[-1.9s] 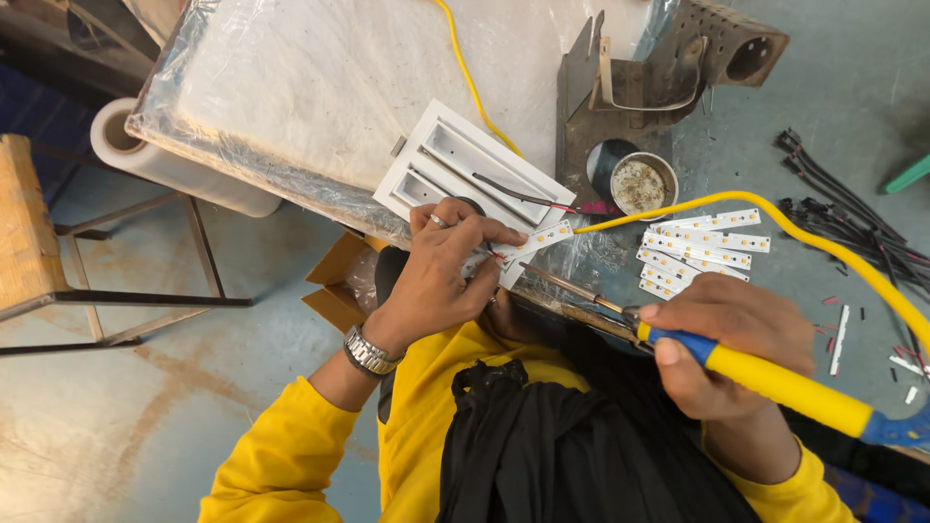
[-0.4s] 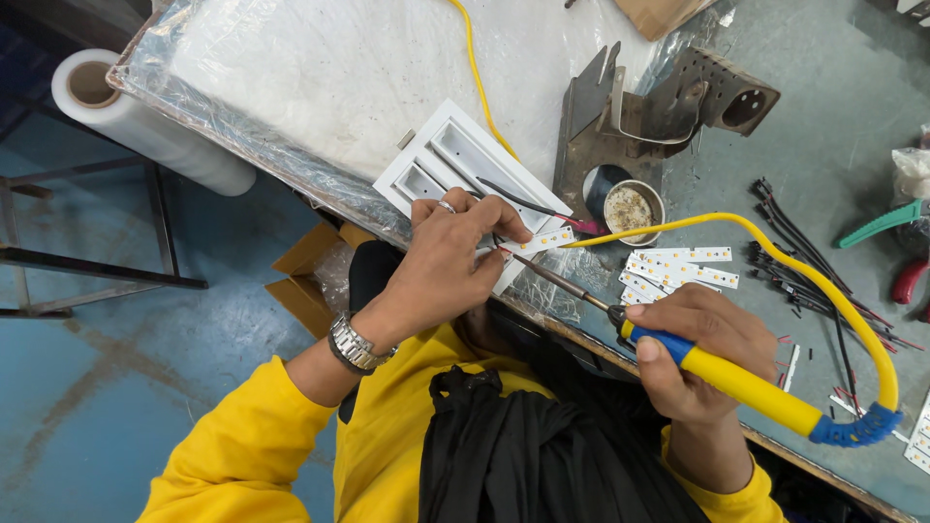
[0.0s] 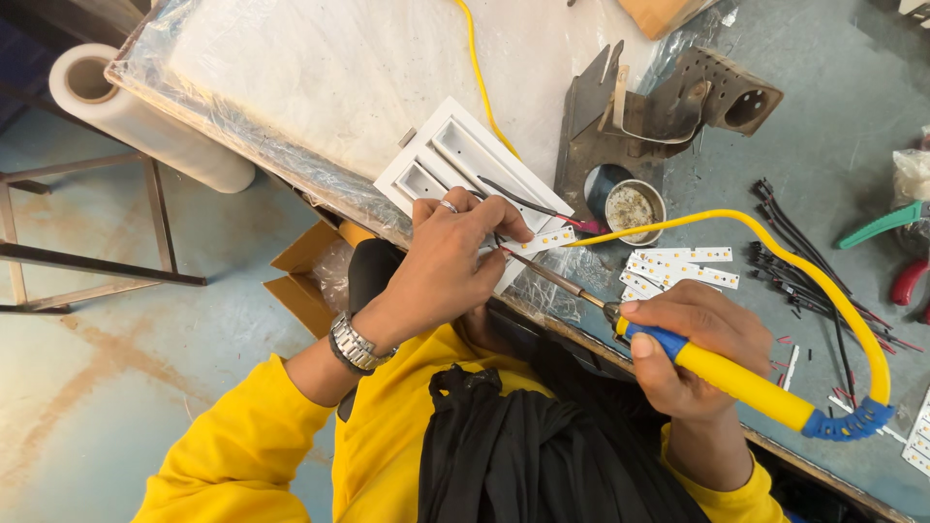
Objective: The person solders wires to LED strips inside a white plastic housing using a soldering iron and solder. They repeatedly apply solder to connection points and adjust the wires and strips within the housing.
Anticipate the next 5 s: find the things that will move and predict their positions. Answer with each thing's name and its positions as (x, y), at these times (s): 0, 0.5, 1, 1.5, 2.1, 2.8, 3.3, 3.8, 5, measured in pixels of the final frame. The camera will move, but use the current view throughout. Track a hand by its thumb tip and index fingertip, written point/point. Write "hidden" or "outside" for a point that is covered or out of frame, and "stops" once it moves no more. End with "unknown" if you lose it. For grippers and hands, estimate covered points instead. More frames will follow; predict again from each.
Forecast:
yellow and blue soldering iron: (695, 359) (692, 354) (706, 342) (704, 339) (708, 338) (706, 334) (709, 334) (701, 334) (852, 274)
right hand: (637, 330)/(637, 302) (635, 326)/(636, 301) (650, 319)/(651, 296) (647, 316)/(648, 291) (651, 316)/(655, 293) (651, 312)/(654, 289) (653, 312)/(656, 290) (645, 312)/(646, 288) (825, 349)/(895, 280)

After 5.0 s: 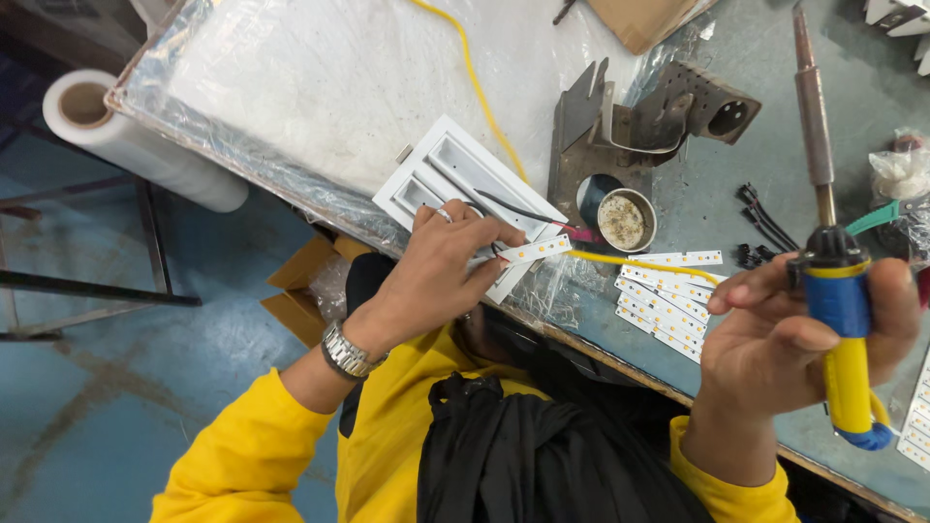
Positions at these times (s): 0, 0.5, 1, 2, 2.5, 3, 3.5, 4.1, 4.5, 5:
yellow and blue soldering iron: (834, 276) (801, 290) (614, 241) (609, 268) (655, 305) (605, 268) (611, 263) (596, 253) stops
white LED strip: (536, 250) (535, 262) (529, 237) (511, 256) (548, 266) (526, 260) (523, 263) (515, 264) stops
left hand: (495, 266)/(514, 243) (492, 261)/(497, 252) (518, 238)/(520, 230) (488, 256)/(489, 251) (515, 285)/(504, 279) (495, 274)/(490, 263) (483, 265)/(495, 249) (486, 265)/(478, 262) stops
right hand: (812, 348)/(875, 280) (792, 363)/(831, 295) (518, 282)/(593, 232) (524, 279)/(575, 272) (557, 293)/(619, 309) (527, 283)/(575, 276) (534, 279)/(580, 263) (524, 282)/(562, 251) stops

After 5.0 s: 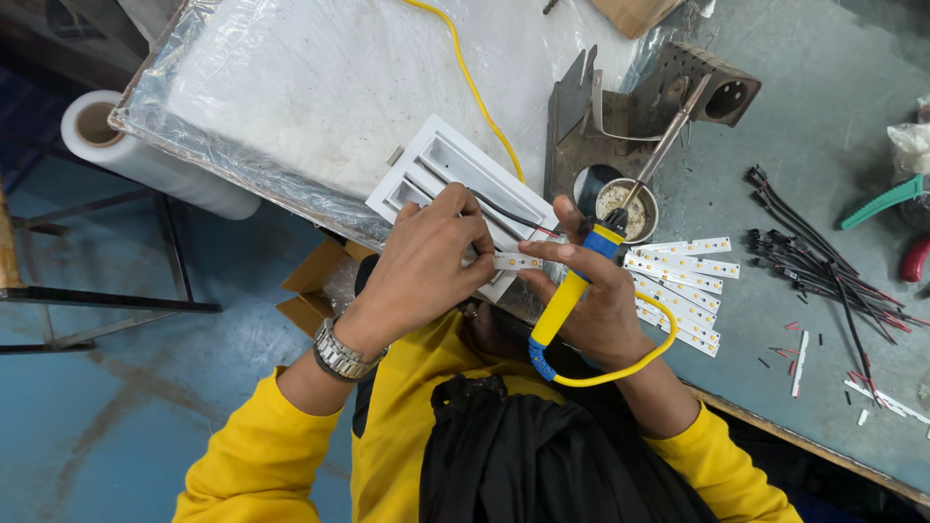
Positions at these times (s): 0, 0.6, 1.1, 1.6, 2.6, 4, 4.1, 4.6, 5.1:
yellow and blue soldering iron: (600, 247) (631, 258) (851, 381) (685, 373) (681, 363) (641, 377) (635, 378) (645, 393) (755, 357)
right hand: (521, 274)/(565, 247) (550, 284)/(605, 265) (854, 450)/(871, 382) (662, 362)/(660, 337) (654, 348)/(653, 328) (607, 355)/(607, 342) (604, 356)/(603, 345) (609, 366)/(611, 352) (754, 352)/(749, 341)

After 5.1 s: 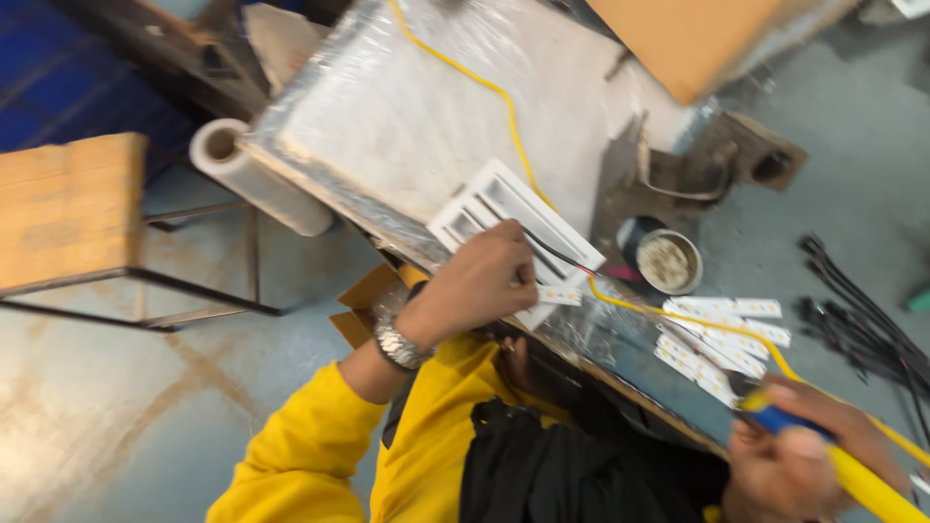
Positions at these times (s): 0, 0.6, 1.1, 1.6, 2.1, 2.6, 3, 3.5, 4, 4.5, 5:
yellow and blue soldering iron: (792, 429) (813, 398) (829, 375) (777, 324) (784, 309) (784, 306) (788, 300) (903, 430) (801, 361) (743, 362) (737, 362)
white LED strip: (557, 295) (567, 285) (550, 297) (534, 302) (536, 301) (538, 302) (537, 301) (552, 293) (562, 285) stops
left hand: (529, 291)/(519, 286) (541, 284)/(529, 281) (521, 295)/(512, 288) (508, 296)/(503, 285) (507, 296)/(504, 285) (511, 294)/(506, 284) (511, 293)/(506, 283) (525, 292)/(513, 285) (534, 282)/(522, 278) stops
right hand: (790, 423)/(787, 412) (780, 322)/(775, 318) (819, 391)/(834, 372) (776, 330)/(778, 310) (779, 302)/(775, 288) (779, 299)/(775, 285) (787, 297)/(781, 285) (923, 460)/(874, 416) (794, 327)/(747, 336) (764, 335)/(731, 327) (755, 318)/(740, 323)

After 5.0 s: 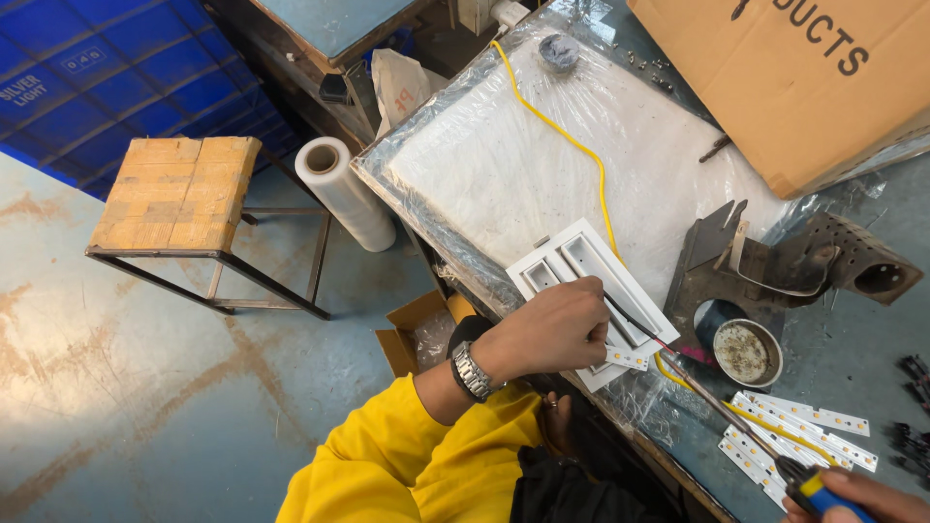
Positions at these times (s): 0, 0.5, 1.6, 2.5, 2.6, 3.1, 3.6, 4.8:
yellow and blue soldering iron: (802, 482) (822, 522) (752, 508) outside outside (732, 518) outside outside
left hand: (596, 349)/(585, 345) (589, 349)/(583, 347) (578, 357)/(572, 354) (576, 357)/(570, 354) stops
right hand: (829, 437)/(810, 439) outside/(809, 493) (700, 491)/(713, 468) (692, 496)/(704, 478) (696, 497)/(708, 480) (675, 493)/(684, 470) (679, 503)/(690, 486) (658, 500)/(666, 484)

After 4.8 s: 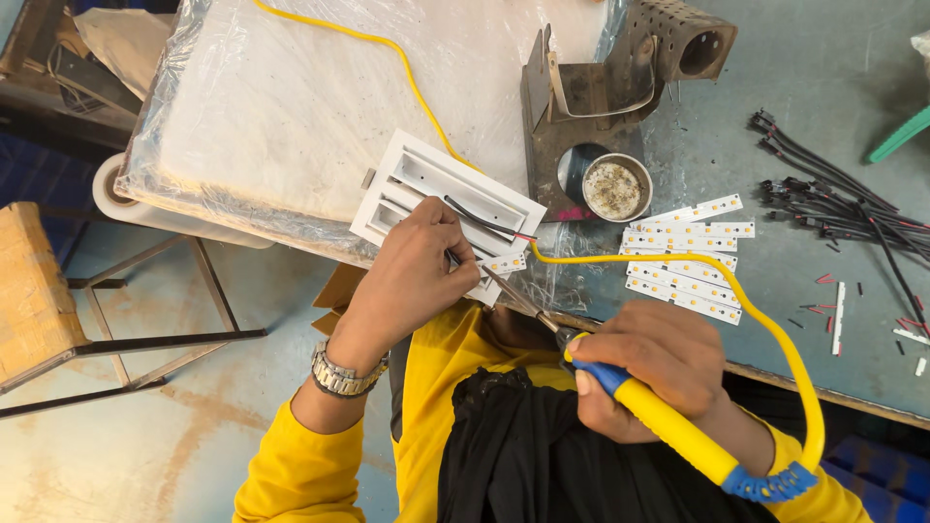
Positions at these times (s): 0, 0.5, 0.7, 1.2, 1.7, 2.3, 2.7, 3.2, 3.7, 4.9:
yellow and blue soldering iron: (619, 384) (613, 383) (617, 383) (791, 344) (799, 212) (778, 151) stops
white LED strip: (503, 264) (504, 264) (503, 264) (501, 265) (503, 269) (505, 270) (526, 293) (509, 347) stops
black cable with red wire tip: (487, 225) (487, 225) (487, 225) (487, 225) (487, 225) (487, 225) (487, 225) (487, 225) (487, 225) (527, 240)
left hand: (470, 265)/(461, 264) (469, 267)/(462, 264) (468, 267)/(461, 265) (468, 267)/(461, 264) (466, 266)/(459, 262) (476, 265)/(468, 258) (502, 268)/(494, 248) (516, 265)/(509, 242) (526, 210)/(522, 176) (546, 209)/(539, 199)
right hand: (584, 362)/(584, 346) (574, 362)/(574, 344) (577, 362)/(577, 344) (763, 328)/(790, 292) (771, 196)/(790, 187) (695, 194)/(713, 147) (650, 247)/(662, 199) (624, 261)/(626, 228) (593, 281)/(595, 261) (562, 185)/(561, 177)

